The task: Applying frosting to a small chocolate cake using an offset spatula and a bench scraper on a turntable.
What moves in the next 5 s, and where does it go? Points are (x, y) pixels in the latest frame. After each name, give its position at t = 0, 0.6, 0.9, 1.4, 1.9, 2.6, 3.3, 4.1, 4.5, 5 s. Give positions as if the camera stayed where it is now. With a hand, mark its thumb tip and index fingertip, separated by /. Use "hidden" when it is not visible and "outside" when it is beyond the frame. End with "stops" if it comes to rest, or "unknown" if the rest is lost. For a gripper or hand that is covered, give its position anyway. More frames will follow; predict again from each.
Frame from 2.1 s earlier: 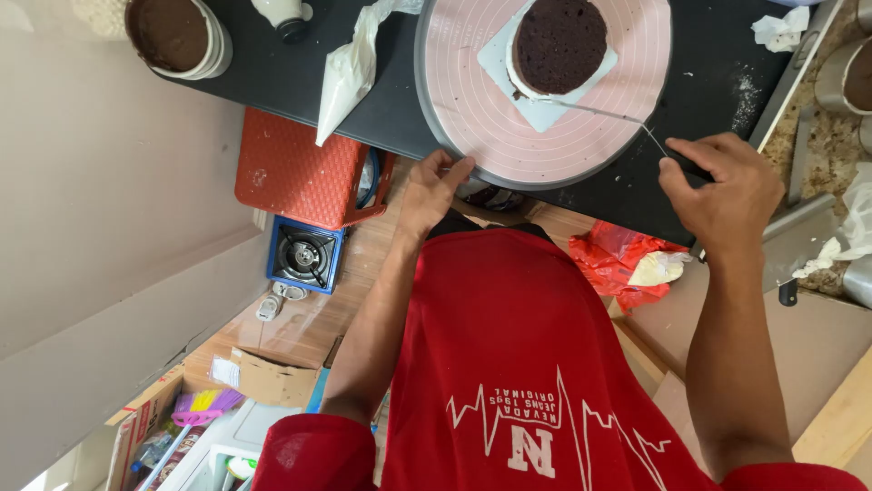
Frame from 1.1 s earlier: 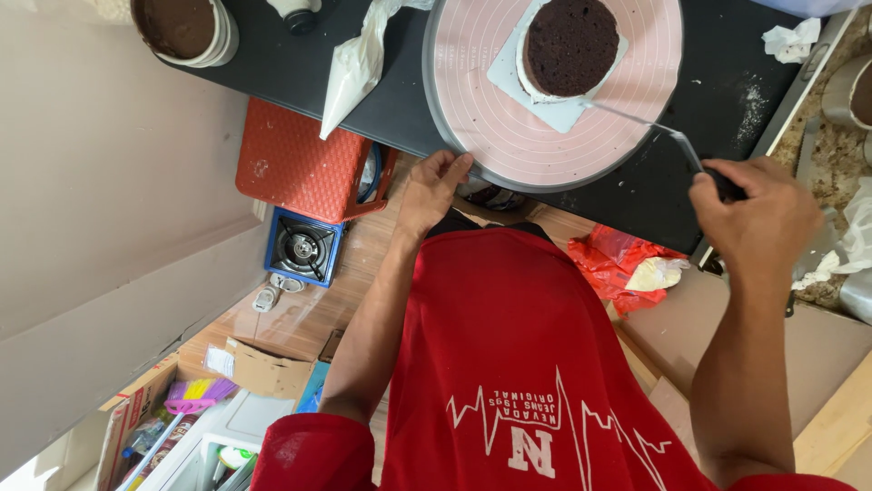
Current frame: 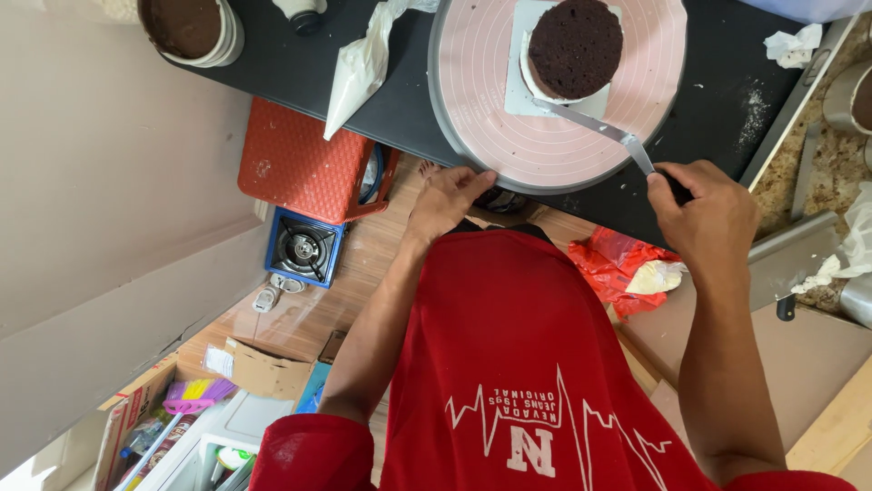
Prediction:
offset spatula with black handle: (627, 140) (649, 130) (654, 129) (633, 140) (649, 138) (646, 143) (655, 139) (644, 143) (651, 131) (630, 138)
left hand: (492, 174)/(482, 192) (472, 164)/(471, 170) (464, 150)/(469, 150) (491, 172)/(482, 190) (466, 150)/(459, 149) (454, 140)/(449, 138) (466, 154)/(466, 161) (463, 149)/(459, 151) (484, 168)/(478, 174) (478, 162)/(469, 183)
right hand: (660, 178)/(661, 173) (681, 173)/(682, 158) (691, 174)/(688, 162) (667, 178)/(668, 172) (680, 177)/(680, 164) (683, 176)/(684, 172) (695, 180)/(695, 166) (685, 187)/(685, 174) (685, 178)/(686, 163) (664, 175)/(665, 168)

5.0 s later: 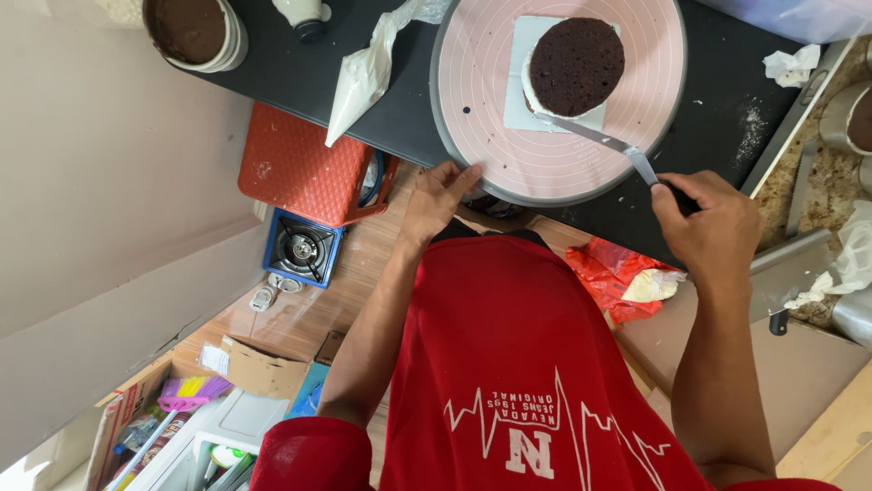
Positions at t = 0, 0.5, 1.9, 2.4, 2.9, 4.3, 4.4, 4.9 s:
offset spatula with black handle: (629, 151) (665, 152) (648, 161) (657, 141) (632, 155) stops
left hand: (479, 171)/(469, 190) (491, 179)/(472, 205) (472, 169)/(466, 190) (463, 155)/(463, 165) (488, 183)/(480, 198) (472, 167)/(470, 182) (481, 174)/(474, 191) (481, 174)/(476, 191)
right hand: (662, 190)/(663, 182) (706, 201)/(707, 185) (682, 201)/(685, 189) (695, 191)/(696, 175) (668, 194)/(668, 185) (662, 191)/(668, 181) (664, 191)/(670, 178) (673, 196)/(670, 187)

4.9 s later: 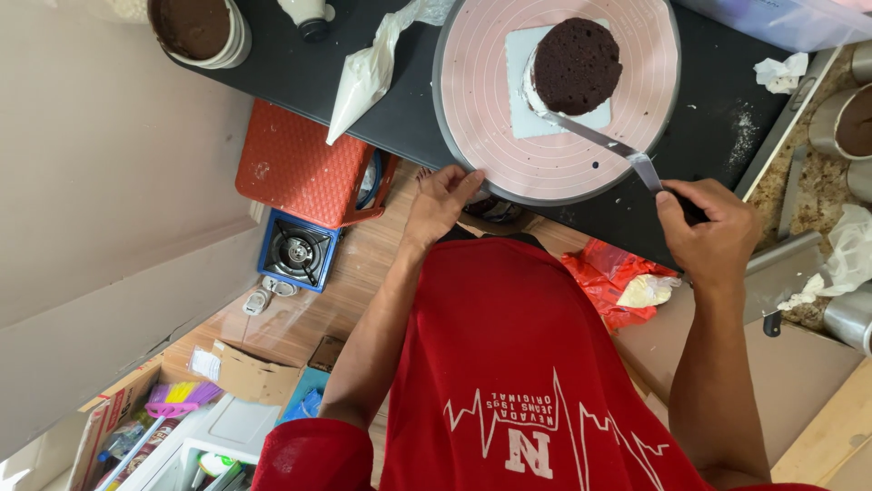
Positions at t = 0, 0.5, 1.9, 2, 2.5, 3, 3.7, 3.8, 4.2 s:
offset spatula with black handle: (634, 155) (634, 155) (632, 147) (631, 147) (669, 148) (632, 160) stops
left hand: (481, 173)/(475, 190) (478, 170)/(471, 189) (474, 164)/(470, 180) (478, 169)/(471, 187) (443, 141)/(447, 144) (485, 169)/(483, 191) (467, 152)/(460, 166) (472, 160)/(465, 179) (461, 150)/(456, 159)
right hand: (669, 195)/(667, 186) (663, 195)/(666, 185) (667, 179)/(668, 177) (668, 180)/(668, 174) (711, 200)/(710, 185) (660, 198)/(670, 181) stops

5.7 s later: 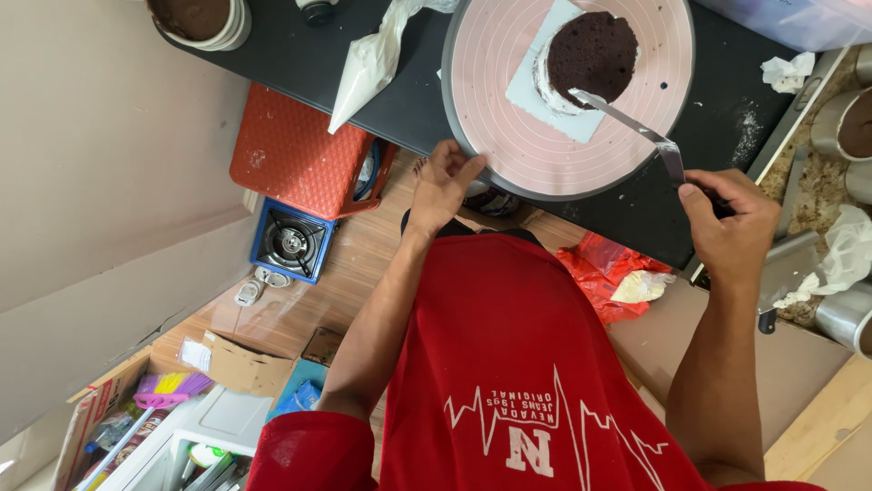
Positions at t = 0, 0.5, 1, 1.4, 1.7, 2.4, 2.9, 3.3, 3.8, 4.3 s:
offset spatula with black handle: (661, 142) (638, 157) (641, 150) (650, 144) (633, 156) (637, 158) (665, 140) (654, 151) (647, 154) (636, 155)
left hand: (483, 158)/(470, 154) (498, 178)/(484, 184) (502, 174)/(494, 188) (470, 150)/(466, 167) (486, 166)/(477, 186) (496, 176)/(481, 200) (480, 157)/(471, 176) (486, 162)/(472, 179) (495, 175)/(478, 189) (496, 177)/(477, 192)
right hand: (690, 190)/(688, 179) (664, 196)/(669, 184) (669, 187)/(673, 179) (680, 184)/(680, 177) (665, 192)/(666, 186) (668, 200)/(672, 184) (689, 191)/(695, 176) (677, 194)/(682, 179) (672, 190)/(675, 180) (666, 192)/(667, 187)

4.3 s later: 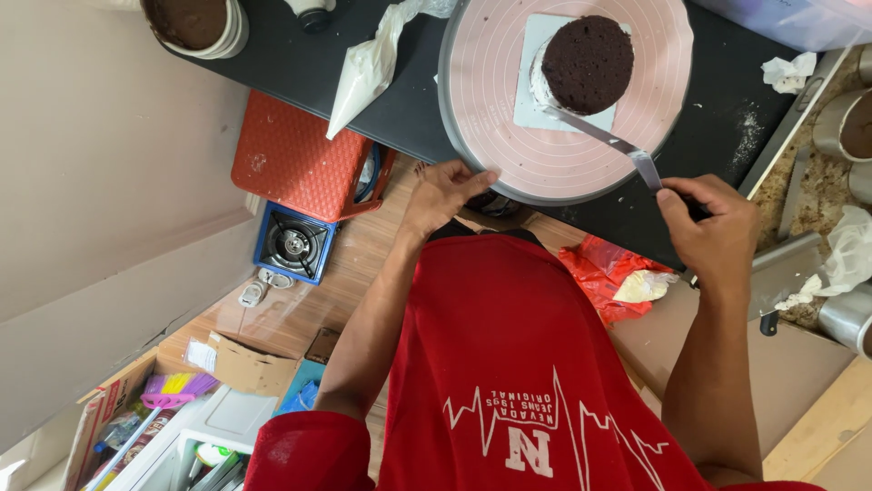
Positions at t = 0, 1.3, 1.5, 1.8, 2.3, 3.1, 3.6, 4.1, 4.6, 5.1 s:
offset spatula with black handle: (635, 154) (859, 215) outside outside outside outside (754, 170) (704, 139) hidden hidden
steel bench scraper: (786, 271) (786, 271) (786, 271) outside outside outside outside (757, 66) (724, 164) (804, 69)
pink cake turntable: (565, 85) outside stops
small chocolate cake on square board: (585, 68) outside stops
left hand: (495, 177)/(476, 193) (624, 213)/(614, 192) (716, 143)/(713, 118) (766, 60)/(741, 21) (820, 119)/(796, 135) (778, 132)/(757, 149) (718, 61)/(711, 82) (637, 101)/(635, 110) (721, 136)/(708, 185) (622, 97)/(611, 130)
right hand: (666, 191)/(667, 185) (830, 251)/(793, 232) (840, 266)/(810, 247) (822, 295)/(799, 280) (847, 282)/(835, 264) outside/(841, 259) (717, 209)/(721, 198) (677, 170)/(716, 152) (652, 205)/(626, 186) (685, 131)/(716, 122)

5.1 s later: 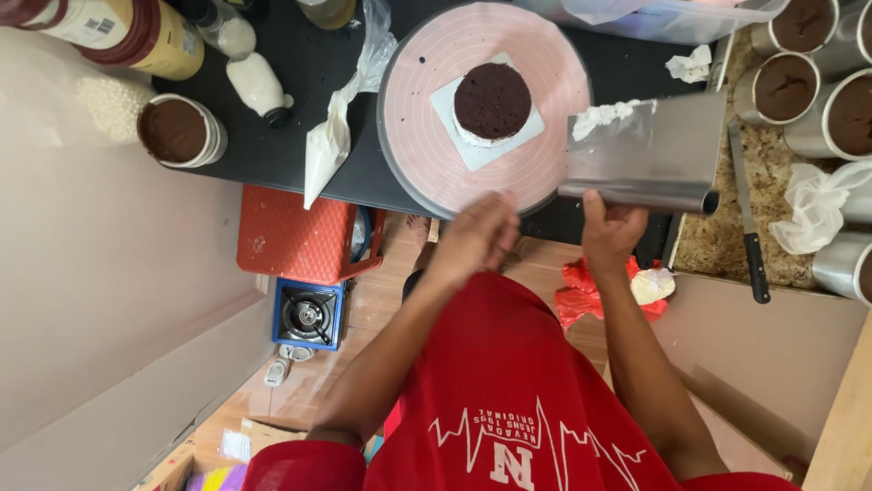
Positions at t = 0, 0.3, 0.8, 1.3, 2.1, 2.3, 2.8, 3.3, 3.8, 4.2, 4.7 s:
steel bench scraper: (643, 153) (615, 131) (578, 127) (570, 135) (557, 147) (549, 154) (548, 155) (543, 157) (545, 164) stops
pink cake turntable: (484, 112) (484, 112) (469, 122) (469, 114) (473, 105) (473, 105) (470, 106) (474, 108) stops
left hand: (505, 199)/(507, 225) (376, 170)/(368, 174) (384, 163)/(386, 164) (404, 183)/(405, 192) (407, 184)/(402, 193) (424, 197)/(421, 213) (419, 194)/(413, 196) (426, 200)/(415, 208) (435, 201)/(428, 215) (426, 197)/(414, 201) (433, 205)/(427, 219)
right hand: (593, 192)/(619, 179) (583, 182)/(595, 167) (558, 178)/(565, 165) (552, 186)/(559, 176) (536, 199)/(547, 193) (530, 203)/(540, 196) (524, 202)/(535, 197) (519, 204)/(529, 195) stops

